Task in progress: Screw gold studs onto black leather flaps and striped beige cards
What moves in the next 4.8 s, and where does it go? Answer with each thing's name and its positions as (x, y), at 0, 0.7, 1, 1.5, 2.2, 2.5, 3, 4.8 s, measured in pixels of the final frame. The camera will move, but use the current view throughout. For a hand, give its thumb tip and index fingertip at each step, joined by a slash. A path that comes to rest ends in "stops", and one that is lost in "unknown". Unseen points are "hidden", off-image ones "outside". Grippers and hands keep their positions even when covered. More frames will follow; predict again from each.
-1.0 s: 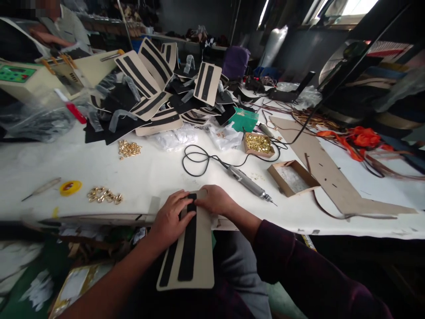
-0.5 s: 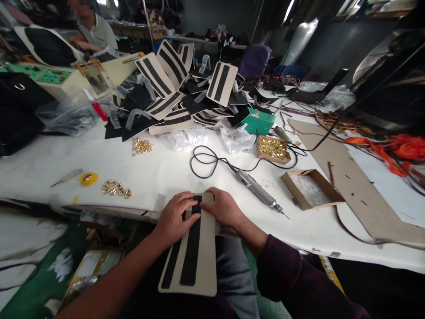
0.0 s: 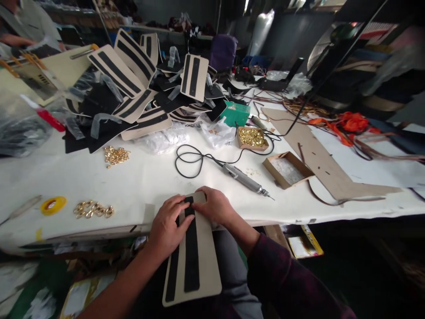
right hand: (194, 201)/(196, 193) (241, 174)/(240, 172) (257, 172)/(256, 171) (253, 171)/(253, 174) (230, 210)/(228, 212) (229, 218)/(228, 219) (228, 215)/(226, 217) (298, 175)/(295, 173)

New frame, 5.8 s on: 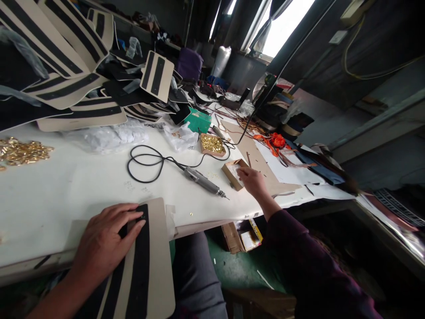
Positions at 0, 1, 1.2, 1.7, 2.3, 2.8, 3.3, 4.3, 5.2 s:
right hand: (239, 172)/(237, 175) (193, 215)/(190, 219) (191, 219)/(189, 218) (191, 229)/(189, 226) (192, 229)/(187, 227) (194, 231)/(188, 229) (161, 222)/(157, 225) (145, 217)/(144, 220) (141, 215)/(147, 213)

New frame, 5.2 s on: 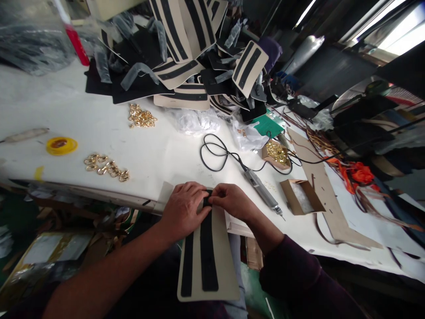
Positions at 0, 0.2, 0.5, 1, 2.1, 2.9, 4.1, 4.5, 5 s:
beige card with black stripes: (207, 245) (209, 245) (209, 245) (208, 246) (209, 243) (208, 232) (209, 247) stops
gray corded electric screwdriver: (262, 191) (262, 191) (262, 191) (262, 191) (262, 191) (267, 182) (254, 176) (252, 177) (248, 179)
right hand: (210, 200)/(214, 200) (211, 200)/(213, 200) (210, 202)/(213, 200) (210, 201)/(212, 201) (224, 192)/(224, 195) (268, 188)/(266, 181) (228, 175)/(227, 186) (225, 176)/(226, 187) (219, 181)/(223, 191)

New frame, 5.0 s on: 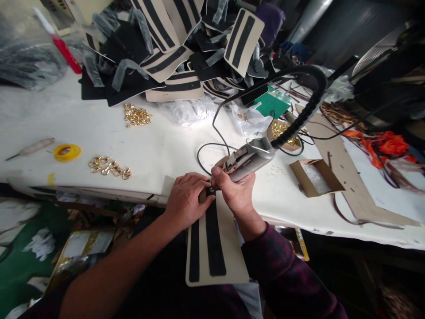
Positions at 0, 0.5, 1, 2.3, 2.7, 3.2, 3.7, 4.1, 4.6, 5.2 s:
beige card with black stripes: (213, 234) (214, 233) (213, 232) (223, 230) (220, 315) (157, 292) (129, 282) (138, 272) (184, 297) (210, 318)
gray corded electric screwdriver: (244, 162) (241, 161) (239, 163) (249, 173) stops
gold ring stud: hidden hidden hidden hidden hidden hidden (116, 172) (136, 199) (189, 269) (220, 296)
left hand: (212, 195)/(211, 186) (211, 194)/(211, 185) (212, 195)/(211, 186) (206, 204)/(199, 182) (183, 254)/(170, 223) (158, 257)/(166, 245) (125, 271)/(132, 269) (112, 279)/(139, 262) (168, 281)/(186, 277) (197, 294)/(215, 296)

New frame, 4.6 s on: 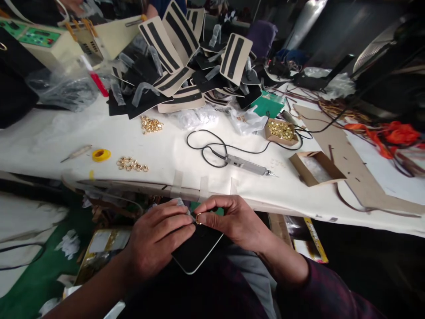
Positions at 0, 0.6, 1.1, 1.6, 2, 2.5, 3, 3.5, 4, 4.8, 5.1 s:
beige card with black stripes: (195, 244) (214, 255) (218, 243) (220, 236) (207, 232) (205, 221) (206, 218) stops
small flat-headed gold screw: hidden hidden hidden hidden (204, 254) (203, 243) (205, 237) stops
gold ring stud: (197, 220) (220, 236) (225, 229) (225, 224) hidden hidden hidden hidden hidden hidden hidden
left hand: (182, 234)/(196, 231) (204, 241)/(217, 241) (204, 234)/(221, 235) (205, 227)/(217, 225) (215, 201)/(214, 193) (207, 193)/(206, 172) (211, 189)/(212, 185) stops
right hand: (196, 221)/(195, 217) (222, 237)/(217, 234) (228, 234)/(230, 224) (234, 260)/(223, 225) (223, 203)/(220, 202) (215, 189)/(217, 187) (215, 187)/(213, 181) (216, 182)/(216, 177) (251, 172)/(250, 169) (292, 174)/(288, 175) (291, 174)/(287, 175)

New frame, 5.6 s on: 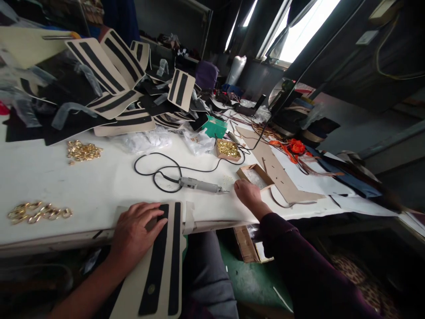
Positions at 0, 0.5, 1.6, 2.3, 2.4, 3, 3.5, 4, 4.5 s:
gray corded electric screwdriver: (201, 185) (201, 185) (201, 185) (201, 185) (201, 185) (201, 185) (198, 184) (201, 177) (191, 174)
right hand: (237, 185)/(237, 189) (236, 185)/(235, 186) (163, 213)/(161, 216) (163, 214)/(164, 214) (163, 214)/(164, 214) (162, 213)/(164, 215) (192, 190)/(193, 182) (197, 184)/(198, 179) (161, 182)/(170, 190)

